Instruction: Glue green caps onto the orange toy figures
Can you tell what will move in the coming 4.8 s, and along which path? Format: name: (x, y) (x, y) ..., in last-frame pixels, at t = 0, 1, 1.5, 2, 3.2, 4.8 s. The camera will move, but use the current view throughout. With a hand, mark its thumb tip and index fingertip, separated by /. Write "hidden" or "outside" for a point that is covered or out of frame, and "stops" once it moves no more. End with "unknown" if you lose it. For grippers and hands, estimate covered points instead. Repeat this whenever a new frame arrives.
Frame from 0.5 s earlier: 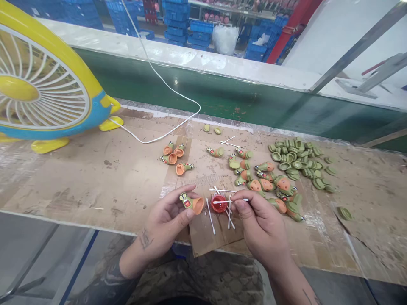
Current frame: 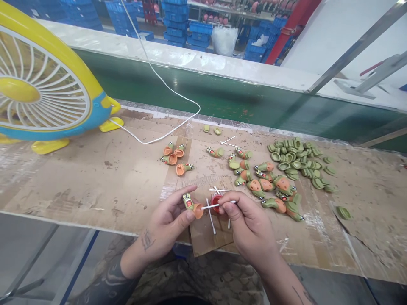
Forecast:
orange and green toy figure: (194, 208) (190, 212) (192, 232) (186, 249) hidden outside
green oval cap: hidden hidden hidden (326, 194) hidden outside
left hand: (196, 209)/(197, 187) (187, 200)/(189, 186) (193, 213)/(191, 187) (194, 234)/(189, 192) unknown
right hand: (224, 202)/(218, 209) (245, 195)/(240, 183) (289, 170)/(292, 169) (325, 186)/(321, 180) unknown

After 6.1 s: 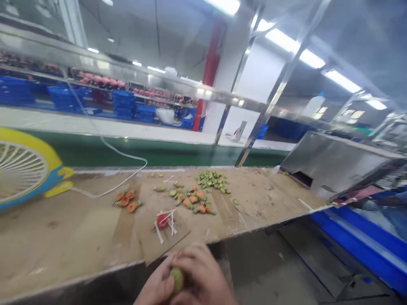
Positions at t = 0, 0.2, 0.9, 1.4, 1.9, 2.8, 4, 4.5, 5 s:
orange and green toy figure: (179, 278) (181, 278) (219, 207) (224, 197) stops
orange and green toy figure: (134, 206) (134, 206) (134, 210) (130, 227) (141, 234) (149, 237) (146, 235) stops
white cotton swab: (167, 216) (167, 216) (167, 216) (166, 221) (165, 221) (160, 220) (167, 219) (159, 222) (164, 216)
right hand: (167, 302)/(166, 270) outside/(176, 261) (217, 206)/(220, 202) (166, 221)/(162, 222) (166, 218)/(160, 224) (162, 216)/(159, 222) (167, 215)/(163, 222) (160, 218)/(156, 224) (166, 212)/(162, 217)

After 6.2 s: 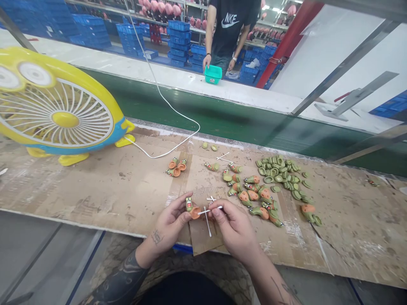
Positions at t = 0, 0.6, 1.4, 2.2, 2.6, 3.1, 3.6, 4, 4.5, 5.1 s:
orange and green toy figure: (193, 210) (193, 210) (193, 211) (193, 213) (189, 209) (188, 208) (188, 209) (188, 210) (196, 228) (192, 240)
white cotton swab: (211, 210) (222, 206) (219, 211) (215, 209) (221, 210) stops
green oval cap: hidden hidden hidden hidden hidden hidden (262, 166) (249, 224) (251, 237) (200, 241)
left hand: (192, 211)/(193, 193) (191, 209)/(193, 194) (195, 217)/(192, 204) (195, 217)/(193, 205) (191, 213)/(191, 201) (189, 210)/(190, 200) (191, 210)/(191, 200) (190, 214)/(189, 203) (192, 226)/(195, 216) (198, 241)/(202, 226)
right hand: (214, 208)/(208, 213) (224, 206)/(219, 209) (223, 209)/(217, 211) (220, 208)/(214, 210) (232, 196)/(228, 194) (267, 171)/(271, 167) (257, 166)/(261, 166) (256, 228)/(250, 230) (255, 242)/(244, 233) (204, 249)/(200, 237)

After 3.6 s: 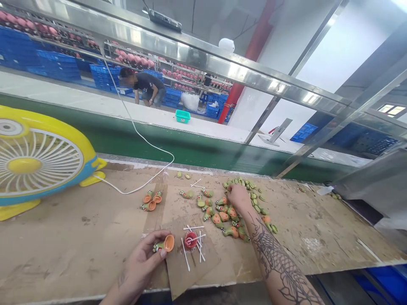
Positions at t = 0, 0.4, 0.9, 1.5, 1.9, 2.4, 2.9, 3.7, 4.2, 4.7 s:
orange and green toy figure: (166, 244) (165, 246) (173, 263) (170, 276) (173, 280) (164, 273) (173, 271) (181, 209) (189, 202) (189, 202)
green oval cap: (230, 189) (225, 249) (227, 261) (178, 275) (181, 277) (175, 275) (169, 271) hidden hidden hidden
left hand: (168, 244)/(168, 234) (168, 249)/(166, 239) (170, 261)/(172, 250) (176, 274)/(180, 259) (178, 290)/(184, 260) (175, 279)/(174, 266) (168, 260)/(178, 260) (194, 209)/(191, 209) (172, 202)/(171, 195) (161, 209)/(163, 205)
right hand: (225, 190)/(229, 190) (231, 251)/(227, 255) (232, 266)/(221, 259) (182, 282)/(177, 269) (185, 280)/(179, 274) (176, 290)/(172, 273) (222, 254)/(217, 243) (219, 250)/(214, 251) (217, 254)/(213, 251) unknown

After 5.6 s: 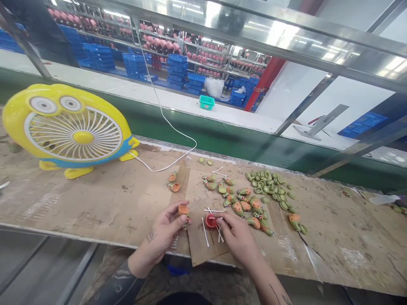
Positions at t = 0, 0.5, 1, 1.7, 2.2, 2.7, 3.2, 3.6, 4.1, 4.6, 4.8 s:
orange and green toy figure: (184, 213) (190, 220) (192, 223) (192, 220) (193, 221) (192, 219) (190, 220) (190, 221) (189, 222) (189, 218) (189, 217)
white cotton swab: (217, 219) (221, 219) (205, 222) (216, 219) (212, 220) (211, 219) (216, 223) (218, 218) (206, 222) (218, 219) (216, 222)
left hand: (188, 214)/(187, 203) (194, 225)/(190, 216) (194, 227)/(192, 219) (194, 225)/(193, 215) (194, 226)/(194, 215) (192, 223)/(194, 212) (193, 226)/(193, 216) (193, 227)/(191, 217) (193, 229)/(193, 220) (192, 223)/(189, 213) (192, 224)/(188, 213)
right hand: (218, 219)/(211, 221) (223, 217)/(217, 221) (209, 221)/(203, 224) (218, 219)/(212, 222) (217, 220)/(211, 223) (217, 220)/(210, 222) (216, 220)/(211, 225) (221, 218)/(214, 221) (210, 220)/(204, 225) (220, 218)/(215, 221) (218, 219)/(213, 226)

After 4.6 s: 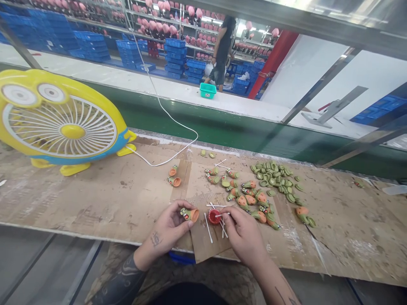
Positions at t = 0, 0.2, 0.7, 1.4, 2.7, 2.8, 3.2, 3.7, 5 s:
orange and green toy figure: (190, 214) (191, 214) (193, 215) (194, 219) (191, 214) (192, 215) (193, 216) (191, 216) (139, 240)
white cotton swab: (222, 215) (219, 217) (221, 215) (210, 218) (214, 216) (208, 217) (204, 221) (214, 218) (220, 218)
left hand: (194, 220)/(191, 209) (194, 221)/(190, 209) (192, 218)/(190, 199) (193, 218)/(191, 206) (193, 222)/(189, 207) (193, 223)/(189, 208) (194, 224)/(191, 210) (194, 223)/(191, 209) (136, 240)/(143, 228)
right hand: (224, 214)/(218, 217) (221, 215)/(217, 222) (226, 212)/(219, 216) (215, 218)/(208, 222) (220, 216)/(213, 216) (214, 220)/(207, 219) (208, 225)/(198, 224) (221, 222)/(214, 223) (251, 166)/(255, 162)

